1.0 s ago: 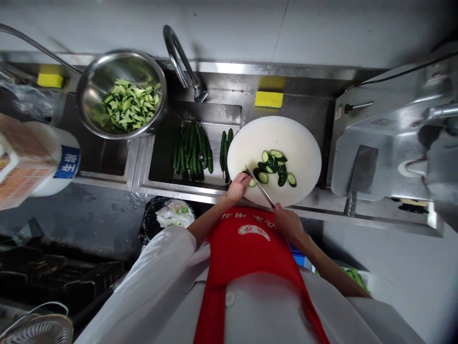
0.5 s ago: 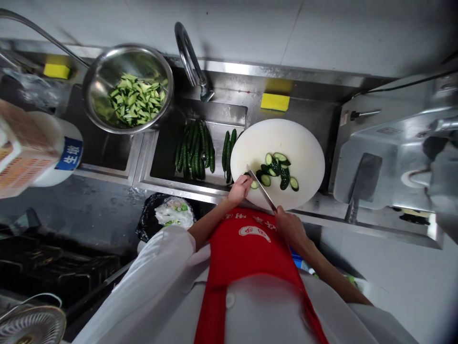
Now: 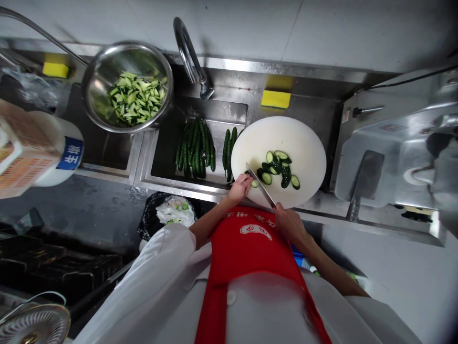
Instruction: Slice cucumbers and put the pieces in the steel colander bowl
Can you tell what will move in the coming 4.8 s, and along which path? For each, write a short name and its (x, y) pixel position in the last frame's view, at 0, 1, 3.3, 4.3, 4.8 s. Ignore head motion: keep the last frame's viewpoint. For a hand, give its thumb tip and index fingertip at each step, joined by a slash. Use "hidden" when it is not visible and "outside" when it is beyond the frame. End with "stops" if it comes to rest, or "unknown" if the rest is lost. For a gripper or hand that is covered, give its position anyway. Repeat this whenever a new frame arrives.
partly sliced cucumber: (250, 176) (248, 177) (261, 152) (238, 178) (247, 169)
left hand: (252, 183)/(255, 182) (248, 184)/(253, 182) (265, 163)/(262, 156) (251, 178)/(243, 173) (256, 177)/(247, 166)

